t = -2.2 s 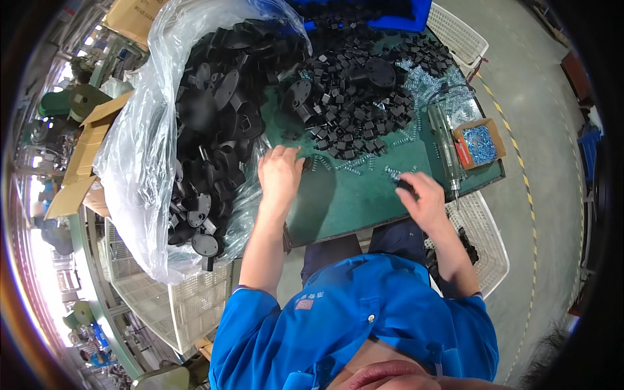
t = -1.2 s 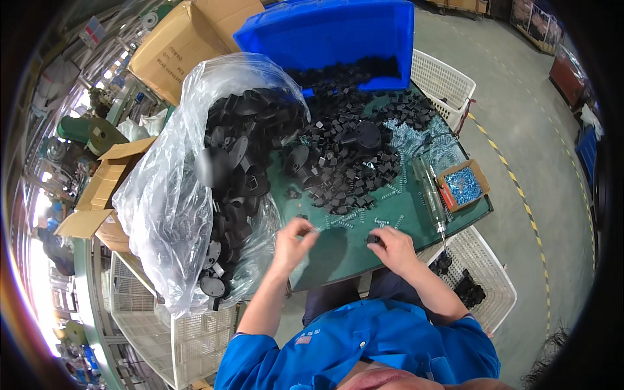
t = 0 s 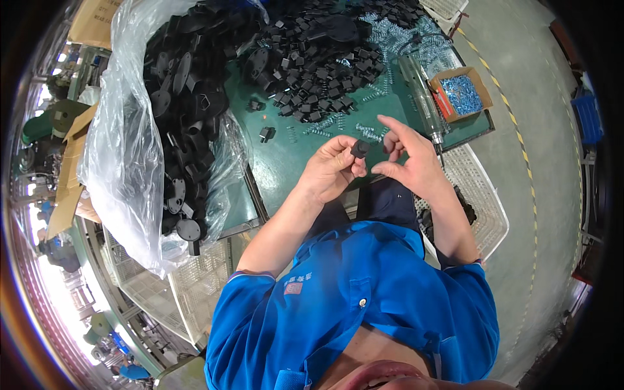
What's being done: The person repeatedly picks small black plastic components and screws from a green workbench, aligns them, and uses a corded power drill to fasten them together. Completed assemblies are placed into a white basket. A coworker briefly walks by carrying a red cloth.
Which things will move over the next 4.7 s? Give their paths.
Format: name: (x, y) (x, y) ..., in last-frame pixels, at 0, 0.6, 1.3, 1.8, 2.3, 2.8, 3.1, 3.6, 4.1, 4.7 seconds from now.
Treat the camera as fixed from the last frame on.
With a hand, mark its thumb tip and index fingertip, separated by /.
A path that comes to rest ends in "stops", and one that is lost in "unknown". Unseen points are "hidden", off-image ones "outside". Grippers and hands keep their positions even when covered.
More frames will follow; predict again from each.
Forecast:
corded green power drill: (421, 96) (421, 96) (421, 96) (421, 96) (421, 96) (421, 96) (421, 96) (421, 96) (421, 96) (417, 83)
black oval plastic housing: (338, 29) (338, 29) (329, 25) (292, 169) (298, 172) (330, 176) (354, 179) (352, 169) (330, 156) (326, 155)
small black plastic insert: (360, 149) (348, 148) (414, 159) (375, 153) (343, 121) (366, 151) (376, 156) (375, 146) (349, 155) (342, 151)
small metal coil spring: (351, 156) (376, 160) (399, 165) (366, 164) (334, 130) (348, 149) hidden hidden hidden hidden
left hand: (347, 150)/(354, 144) (330, 147)/(341, 153) (312, 38)/(306, 20) (259, 173)/(268, 177) (312, 175)/(292, 148) (325, 156)/(334, 140) (344, 157)/(359, 140) (357, 162)/(354, 135) (340, 168)/(340, 147) (343, 164)/(341, 143)
right hand: (375, 170)/(379, 120) (354, 164)/(350, 140) (407, 166)/(409, 152) (372, 157)/(369, 149) (339, 125)/(339, 120) (358, 157)/(366, 137) (368, 158)/(378, 138) (380, 161)/(383, 141) (353, 161)/(359, 151) (409, 116)/(425, 106)

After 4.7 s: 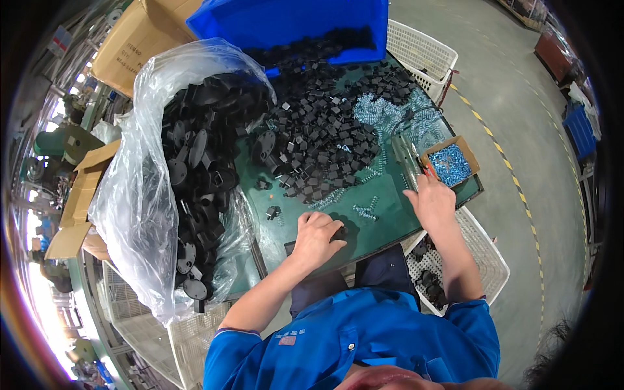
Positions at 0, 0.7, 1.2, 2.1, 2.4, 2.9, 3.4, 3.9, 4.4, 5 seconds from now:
corded green power drill: (409, 166) (413, 164) (412, 202) (393, 196) (391, 194) (409, 137) (402, 172) stops
black oval plastic housing: (327, 237) (338, 231) (336, 237) (336, 238) (335, 237) (334, 236) (362, 260) (415, 278) (380, 277) (372, 276)
small black plastic insert: (341, 232) (353, 226) (355, 229) (359, 228) (360, 226) (355, 225) (375, 231) (430, 252) (393, 247) (381, 248)
left hand: (342, 244)/(340, 225) (349, 239)/(347, 220) (352, 241)/(352, 223) (355, 239)/(351, 226) (357, 239)/(353, 226) (352, 237)/(351, 219) (356, 223)/(380, 234) (412, 240)/(434, 253) (377, 238)/(405, 250) (361, 237)/(391, 247)
right hand: (402, 196)/(416, 186) (409, 191)/(419, 163) (377, 228)/(392, 171) (355, 218)/(372, 174) (344, 224)/(358, 181) (378, 170)/(389, 148) (389, 218)/(388, 194) (436, 254)/(423, 238) (407, 245)/(393, 235) (387, 250)/(375, 233)

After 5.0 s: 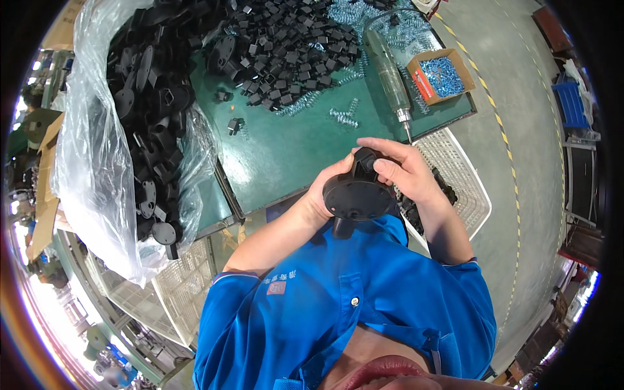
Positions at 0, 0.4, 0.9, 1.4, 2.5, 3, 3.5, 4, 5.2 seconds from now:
corded green power drill: (388, 74) (388, 74) (384, 65) (460, 75) (414, 103) (404, 107) (405, 59) (390, 81) (390, 81)
black oval plastic housing: (358, 194) (358, 194) (313, 145) (317, 149) (316, 152) (317, 153) (313, 146) (348, 182) hidden
small black plastic insert: (368, 161) (371, 166) (332, 136) (336, 139) (343, 138) (343, 140) (335, 135) (363, 145) hidden
left hand: (342, 148)/(378, 160) (354, 163)/(373, 160) (332, 151)/(327, 132) (334, 154)/(331, 133) (341, 154)/(332, 140) (342, 153)/(333, 141) (337, 150)/(331, 132) (336, 134)/(366, 149) (304, 180)/(301, 171)
right hand: (376, 162)/(359, 143) (386, 174)/(360, 139) (379, 92)/(396, 64) (416, 115)/(425, 45) (371, 129)/(376, 62) (335, 148)/(342, 85) (360, 81)/(367, 51) (379, 109)/(380, 84) (443, 85)/(445, 80)

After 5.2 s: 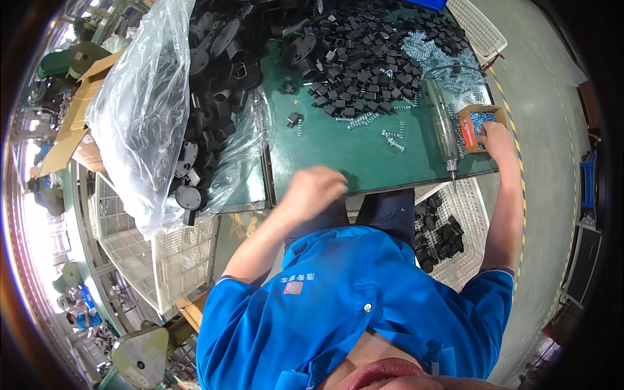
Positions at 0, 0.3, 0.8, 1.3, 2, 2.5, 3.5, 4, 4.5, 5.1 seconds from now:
black oval plastic housing: (302, 51) (302, 51) (302, 51) (302, 51) (302, 51) (302, 51) (302, 51) (304, 45) (324, 135) (332, 161)
small black plastic insert: (294, 119) (300, 117) (300, 112) (350, 157) (362, 162) (357, 156) (377, 162) (419, 170) (405, 170) (385, 167)
small metal coil spring: (300, 130) (313, 136) (333, 148) (354, 161) (366, 165) (327, 153) (365, 160) (409, 171) (392, 171) hidden
small blue screw: hidden hidden hidden (451, 199) (452, 188) (454, 179) stops
left hand: (342, 188)/(342, 179) (304, 133)/(299, 127) (299, 116)/(297, 109) (344, 161)/(349, 155) (355, 165)/(361, 158) (323, 160)/(329, 147) (364, 157)/(366, 157) (314, 49)/(276, 46) (314, 160)/(323, 144) (341, 177)/(338, 150)
right hand: (482, 137)/(485, 133) (484, 127)/(489, 122) (486, 118)/(489, 115) (448, 202)/(447, 198) (443, 191)/(448, 190) (363, 170)/(361, 152) (374, 167)/(377, 154) (409, 174)/(415, 162) (394, 176)/(400, 164) (374, 174)/(386, 161)

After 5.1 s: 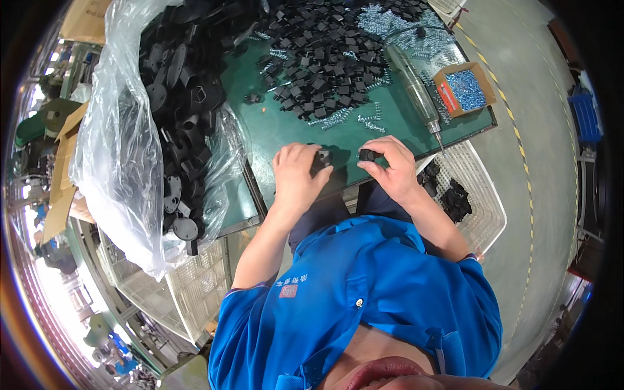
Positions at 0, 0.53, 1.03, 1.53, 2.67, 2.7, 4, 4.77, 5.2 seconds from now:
corded green power drill: (414, 89) (414, 89) (414, 89) (414, 89) (407, 80) (408, 78) (420, 108) (407, 83) (402, 70)
black oval plastic housing: (314, 161) (364, 188) (359, 184) (338, 152) (334, 155) (334, 156) (330, 160) (329, 158) (371, 183)
small black plastic insert: (369, 155) (385, 165) (379, 166) (352, 149) (354, 148) (354, 150) (362, 151) (360, 150) (385, 147)
small blue screw: (443, 151) (443, 151) (443, 151) (443, 151) hidden hidden (352, 147) hidden hidden
left hand: (328, 174)/(318, 148) (354, 166)/(367, 154) (365, 175)/(367, 155) (348, 164)/(346, 143) (351, 162)/(352, 140) (351, 163)/(352, 141) (357, 164)/(356, 146) (357, 164)/(355, 149) (362, 140)/(387, 149)
right hand: (360, 164)/(369, 148) (370, 171)/(385, 149) (380, 175)/(384, 155) (359, 161)/(370, 158) (403, 97)/(422, 69) (406, 95)/(424, 67) (363, 142)/(391, 79) (369, 123)/(381, 79) (406, 97)/(417, 67)

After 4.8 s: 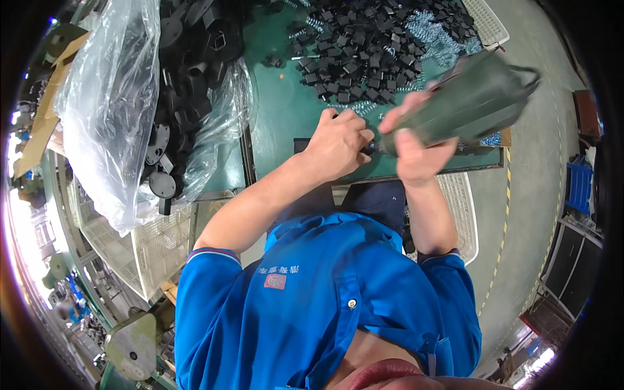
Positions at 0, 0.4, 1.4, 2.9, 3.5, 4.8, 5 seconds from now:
corded green power drill: (458, 105) (435, 84) (451, 107) stops
black oval plastic housing: (337, 146) (377, 185) hidden hidden hidden hidden hidden
small black plastic insert: (371, 147) (402, 154) hidden hidden hidden hidden hidden
small black plastic insert: hidden hidden hidden (320, 116) (326, 123) (322, 129) (322, 129)
small blue screw: hidden hidden hidden (452, 158) (445, 174) (458, 177) (458, 175)
left hand: (363, 160)/(365, 144) (383, 140)/(402, 156) (368, 131)/(369, 128) (315, 123)/(320, 114) (319, 134)/(325, 125) (293, 139)/(297, 125) (287, 143)/(294, 129)
right hand: (406, 129)/(432, 90) (429, 110)/(450, 87) (493, 136)/(494, 130) (450, 164)/(455, 160) (443, 179)/(440, 173) (456, 180)/(462, 175) (456, 179)/(463, 173)

